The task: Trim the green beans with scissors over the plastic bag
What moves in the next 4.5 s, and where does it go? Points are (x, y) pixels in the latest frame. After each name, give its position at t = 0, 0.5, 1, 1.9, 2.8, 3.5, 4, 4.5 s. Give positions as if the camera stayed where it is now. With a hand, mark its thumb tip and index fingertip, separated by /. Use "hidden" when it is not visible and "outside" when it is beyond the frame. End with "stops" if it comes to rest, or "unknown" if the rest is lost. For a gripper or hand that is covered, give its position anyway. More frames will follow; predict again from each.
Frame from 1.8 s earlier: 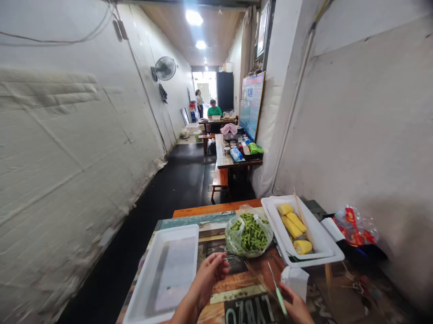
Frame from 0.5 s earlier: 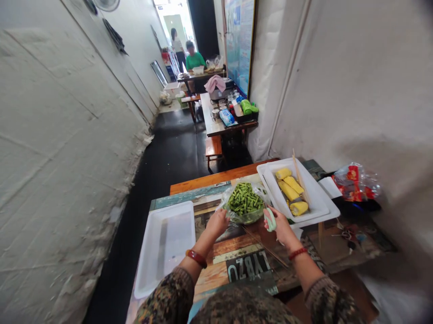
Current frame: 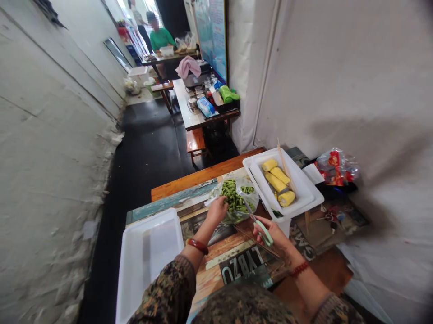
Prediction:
scissors with mint green handles: (258, 225) (263, 217) (255, 226) (228, 304) outside (225, 303) (250, 230) (269, 224)
green bean pod: hidden hidden hidden (174, 310) outside (199, 291) hidden hidden
left hand: (226, 204)/(229, 199) (226, 200)/(227, 196) (229, 200)/(228, 203) (187, 313)/(190, 306) outside (207, 288)/(205, 292) (237, 217)/(242, 213) (238, 197)/(239, 192)
right hand: (253, 224)/(252, 217) (256, 217)/(256, 208) (249, 227)/(249, 217) outside/(214, 280) outside/(204, 318) outside/(217, 296) (245, 234)/(246, 223) (262, 215)/(260, 216)

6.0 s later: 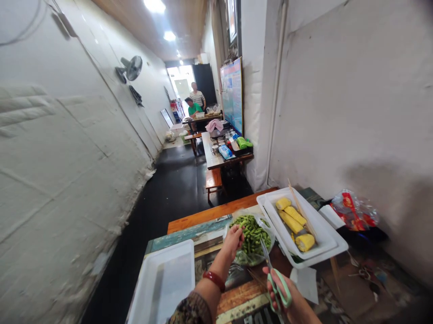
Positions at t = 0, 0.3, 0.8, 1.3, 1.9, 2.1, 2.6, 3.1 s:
scissors with mint green handles: (273, 273) (260, 291) outside outside outside outside (288, 316) (275, 299)
green bean pod: hidden (229, 244) (181, 315) outside outside outside (248, 297) (243, 277)
left hand: (246, 227)/(245, 230) (232, 251)/(233, 252) outside outside outside outside/(271, 319) (262, 286)/(252, 290) (260, 274)/(250, 275)
right hand: (269, 268)/(264, 271) (255, 300)/(251, 287) outside outside outside/(272, 323) outside/(278, 314) outside/(268, 297) (277, 317)/(265, 278)

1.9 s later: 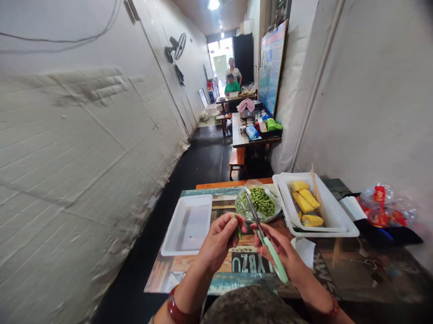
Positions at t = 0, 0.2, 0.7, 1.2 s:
scissors with mint green handles: (264, 238) (269, 236) (263, 229) (258, 222)
green bean pod: (238, 229) (246, 222) (238, 205) (238, 199)
left hand: (239, 217)/(244, 223) (248, 216)/(249, 218) (248, 201)/(242, 204) (249, 199)/(243, 201)
right hand: (258, 248)/(251, 228) (265, 244)/(257, 226) (258, 236)/(254, 218) (257, 232)/(255, 210)

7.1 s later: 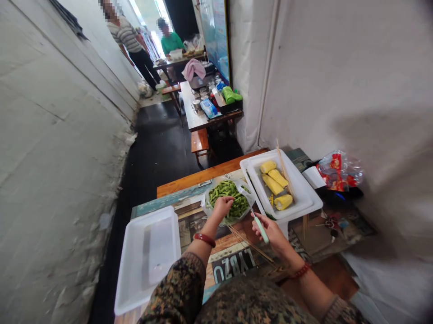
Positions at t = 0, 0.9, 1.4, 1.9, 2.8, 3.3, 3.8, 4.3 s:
scissors with mint green handles: (257, 222) (254, 226) (253, 238) (248, 255) (247, 257) (244, 259) (248, 248) (230, 245)
green bean pod: hidden hidden hidden (212, 246) (224, 259) (223, 223) hidden hidden
left hand: (232, 201)/(235, 201) (227, 200)/(224, 203) (223, 211)/(219, 215) (228, 242)/(224, 235) (232, 248)/(226, 249) (229, 210)/(227, 207) (226, 196)/(223, 193) (201, 247)/(205, 244)
right hand: (251, 224)/(250, 215) (250, 231)/(247, 219) (249, 249)/(244, 228) (243, 273)/(236, 242) (244, 269)/(235, 245) (251, 272)/(241, 256) (254, 259)/(247, 244) (236, 258)/(229, 244)

